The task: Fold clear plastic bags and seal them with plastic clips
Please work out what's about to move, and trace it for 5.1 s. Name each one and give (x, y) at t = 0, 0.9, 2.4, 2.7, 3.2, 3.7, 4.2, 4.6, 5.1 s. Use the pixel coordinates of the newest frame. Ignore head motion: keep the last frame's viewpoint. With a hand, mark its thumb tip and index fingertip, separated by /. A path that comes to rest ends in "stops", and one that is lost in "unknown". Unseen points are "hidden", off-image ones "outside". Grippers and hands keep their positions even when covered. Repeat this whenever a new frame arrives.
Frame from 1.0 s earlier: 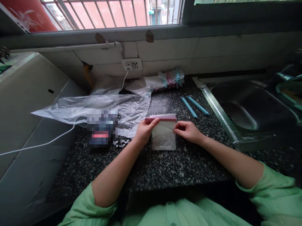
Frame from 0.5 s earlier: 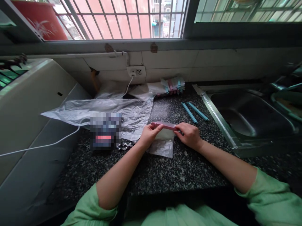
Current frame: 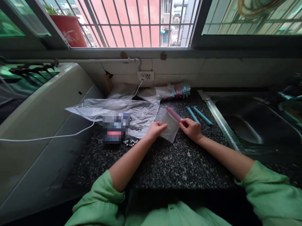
folded clear bag with pink clip: (170, 124) (171, 89) (164, 92) (164, 92) (164, 92) (164, 92) (164, 92) (164, 92) hidden
large clear plastic bag: (124, 114) (124, 114) (120, 114) (112, 112) (112, 112) (112, 112) (112, 112) (112, 112) (106, 114)
folded clear bag with blue clip: (149, 94) (149, 94) (149, 94) (149, 94) (146, 95) (146, 91) (151, 116) (167, 66) (162, 92)
left hand: (169, 125)/(166, 128) (168, 97)/(169, 99) (130, 131)/(123, 125) (122, 139)/(104, 132) (118, 140)/(101, 133) (115, 138)/(97, 133) (147, 126)/(141, 112) (150, 131)/(146, 123) (118, 137)/(101, 129)
right hand: (180, 123)/(181, 122) (178, 94)/(180, 96) (153, 107)/(154, 109) (153, 109)/(154, 111) (147, 100)/(147, 99) (155, 91)/(156, 93) (164, 115)/(164, 117) (179, 70)/(179, 72) (145, 99)/(146, 97)

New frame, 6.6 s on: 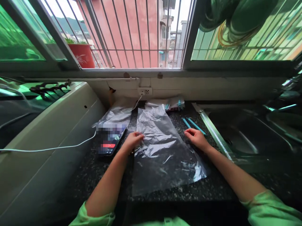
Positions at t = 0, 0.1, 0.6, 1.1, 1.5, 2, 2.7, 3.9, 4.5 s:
large clear plastic bag: (163, 149) (160, 150) (158, 147) (163, 146) (164, 149) (162, 144) (170, 141) (169, 149) (170, 152)
left hand: (146, 136)/(144, 138) (142, 138)/(140, 140) (138, 137)/(136, 140) (143, 138)/(139, 140) (144, 136)/(139, 138) (140, 133)/(138, 138) (139, 122)/(138, 124) (142, 169)/(143, 173) (144, 176)/(144, 180)
right hand: (184, 133)/(183, 134) (182, 134)/(182, 136) (180, 136)/(181, 139) (183, 130)/(184, 129) (183, 134)/(181, 134) (184, 129)/(183, 133) (195, 115)/(197, 116) (203, 152)/(205, 156) (179, 167)/(175, 161)

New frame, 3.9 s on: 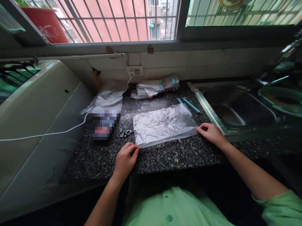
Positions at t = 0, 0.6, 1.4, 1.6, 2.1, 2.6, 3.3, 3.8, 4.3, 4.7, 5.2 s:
large clear plastic bag: (164, 125) (165, 128) (158, 137) (164, 137) (173, 137) (169, 132) (161, 115) (161, 115) (160, 116) (162, 119) (158, 119)
left hand: (139, 147)/(140, 150) (142, 153)/(142, 156) (168, 175)/(170, 175) (155, 166)/(157, 162) (155, 137)/(159, 132) (156, 135)/(160, 134) (149, 123)/(143, 113) (157, 130)/(158, 127) (154, 129)/(157, 129) (160, 132)/(161, 128) (171, 133)/(173, 131)
right hand: (197, 128)/(199, 131) (175, 142)/(171, 138) (175, 145)/(171, 145) (183, 140)/(179, 141) (191, 136)/(187, 134) (184, 124)/(180, 122) (181, 120)/(184, 124) (180, 120)/(179, 120) (180, 124)/(177, 122) (179, 125)/(179, 127) (177, 125)/(175, 125)

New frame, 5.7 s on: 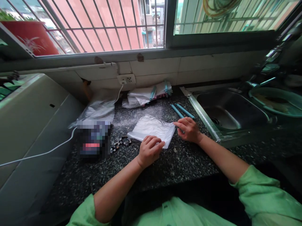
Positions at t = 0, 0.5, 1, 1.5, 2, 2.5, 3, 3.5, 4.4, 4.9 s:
large clear plastic bag: (152, 131) (156, 130) (161, 132) (161, 130) (161, 127) (160, 127) (158, 127) (156, 132) (151, 163) (152, 156)
left hand: (161, 145)/(166, 145) (162, 142)/(164, 139) (149, 141)/(151, 139) (147, 140)/(148, 139) (147, 127)/(146, 129) (164, 136)/(166, 128) (163, 135)/(164, 127) (150, 132)/(154, 132) (150, 133)/(151, 138) (153, 137)/(153, 143)
right hand: (178, 128)/(173, 124) (175, 137)/(171, 138) (178, 132)/(175, 133) (181, 134)/(179, 135) (178, 128)/(183, 133) (178, 129)/(182, 131) (177, 131)/(179, 133) (169, 129)/(168, 129) (154, 132)/(158, 136) (158, 128)/(161, 131)

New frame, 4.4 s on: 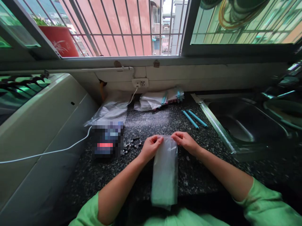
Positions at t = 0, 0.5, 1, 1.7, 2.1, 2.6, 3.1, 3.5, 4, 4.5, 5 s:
large clear plastic bag: (165, 169) (167, 163) (168, 148) (163, 148) (163, 151) (161, 152) (158, 156) (158, 159) stops
long blue sealing clip: (190, 119) (190, 119) (190, 119) (190, 119) (189, 118) (187, 118) (167, 127) (163, 136) stops
left hand: (166, 138)/(164, 143) (168, 142)/(166, 148) (170, 146)/(167, 148) (160, 134)/(160, 137) (161, 137)/(160, 135) (161, 135)/(159, 136) (160, 137)/(159, 137) (162, 141)/(161, 140) (161, 136)/(161, 139) (160, 140)/(158, 138) (154, 129)/(160, 136)
right hand: (170, 137)/(172, 142) (173, 134)/(175, 137) (175, 133)/(175, 134) (166, 154)/(171, 158) (192, 121)/(195, 122) (192, 124)/(194, 126) (178, 134)/(178, 136) (175, 140)/(174, 141) (174, 141)/(173, 139) stops

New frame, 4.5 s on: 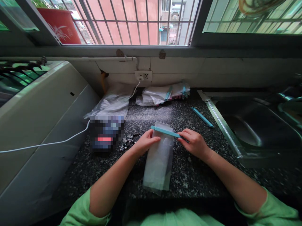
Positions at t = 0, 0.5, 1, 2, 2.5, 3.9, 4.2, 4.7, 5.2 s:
large clear plastic bag: (159, 157) (160, 159) (161, 159) (163, 162) (163, 161) (161, 158) stops
long blue sealing clip: (166, 132) (166, 134) (166, 134) (166, 134) (166, 133) (182, 127) stops
left hand: (161, 139)/(159, 136) (155, 126)/(161, 134) (152, 127)/(159, 134) (152, 127)/(156, 137) (153, 126)/(155, 136) (147, 124)/(151, 131) (147, 124)/(149, 129) stops
right hand: (179, 138)/(176, 137) (178, 138)/(175, 137) (178, 138)/(175, 136) (179, 137)/(175, 134) (178, 136)/(175, 134) (186, 128)/(185, 125) (188, 127)/(186, 125) (188, 128)/(185, 126) (187, 129)/(184, 126)

